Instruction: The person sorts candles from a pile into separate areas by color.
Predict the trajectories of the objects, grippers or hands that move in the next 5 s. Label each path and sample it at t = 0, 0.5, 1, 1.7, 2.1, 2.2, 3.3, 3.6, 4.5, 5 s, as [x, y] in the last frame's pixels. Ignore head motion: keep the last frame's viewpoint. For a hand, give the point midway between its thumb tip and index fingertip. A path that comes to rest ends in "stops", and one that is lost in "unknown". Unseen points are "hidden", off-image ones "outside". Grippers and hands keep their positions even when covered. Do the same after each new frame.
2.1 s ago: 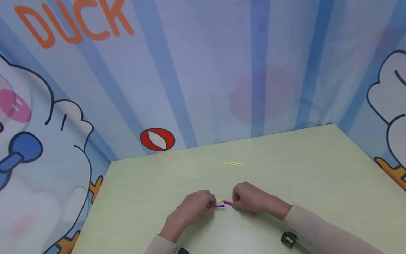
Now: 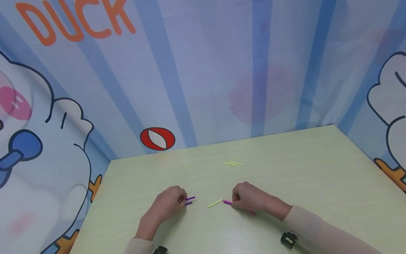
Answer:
right hand: [232, 200] [232, 199] [231, 200] [230, 198] [228, 194] [228, 193] [217, 194] [216, 195] [217, 195] [221, 193]

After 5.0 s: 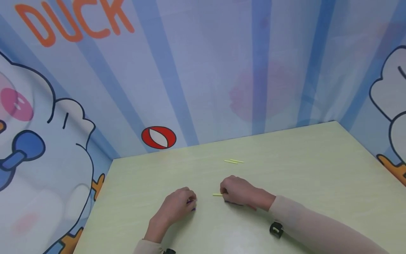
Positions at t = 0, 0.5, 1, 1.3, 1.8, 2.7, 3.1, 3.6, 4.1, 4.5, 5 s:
yellow candle: [219, 195] [221, 194] [224, 195] hidden hidden [226, 191] [227, 184] [233, 176] [239, 171] [242, 166] [243, 163]
left hand: [196, 196] [203, 194] [220, 194] [224, 194] [226, 195] [223, 197] stops
right hand: [222, 191] [224, 191] [226, 190] [226, 190] [227, 190] [229, 188] [230, 181] [234, 173] [239, 168] [241, 163] [244, 161]

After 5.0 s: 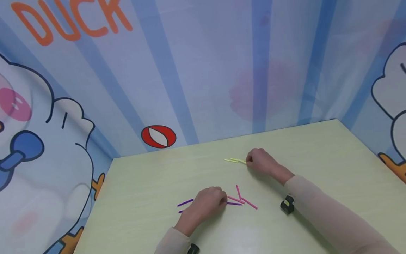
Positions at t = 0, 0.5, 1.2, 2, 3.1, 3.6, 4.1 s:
right hand: [244, 160] [244, 160] [244, 159] [242, 162] [239, 175] [240, 182] [240, 188]

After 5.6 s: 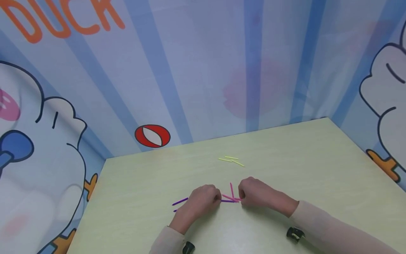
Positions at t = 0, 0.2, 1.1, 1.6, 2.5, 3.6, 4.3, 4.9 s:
purple candle: [228, 201] [228, 202] [227, 202] [222, 198] [207, 195] [187, 193] [183, 195] [182, 195]
left hand: [218, 195] [218, 195] [217, 195] [213, 192] [200, 191] [184, 191] [179, 192] [178, 192]

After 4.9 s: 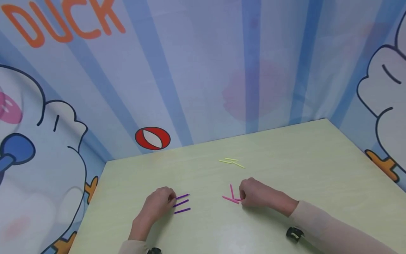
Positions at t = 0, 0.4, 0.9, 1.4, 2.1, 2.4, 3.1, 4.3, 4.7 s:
left hand: [178, 194] [180, 193] [182, 192] [186, 190] [206, 188] [214, 188] [224, 188] [228, 193] [227, 194]

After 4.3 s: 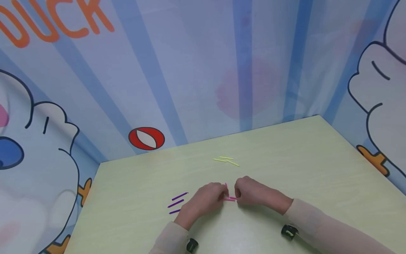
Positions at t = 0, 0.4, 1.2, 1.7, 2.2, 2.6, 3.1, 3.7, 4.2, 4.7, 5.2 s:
pink candle: [235, 198] [236, 198] [238, 197] [242, 193] [252, 186] [262, 182] [270, 179] [275, 178] [276, 178] [275, 177] hidden
right hand: [238, 194] [238, 195] [238, 193] [240, 190] [249, 184] [257, 180] [266, 178] [271, 177] [272, 176] [270, 175] [262, 172]

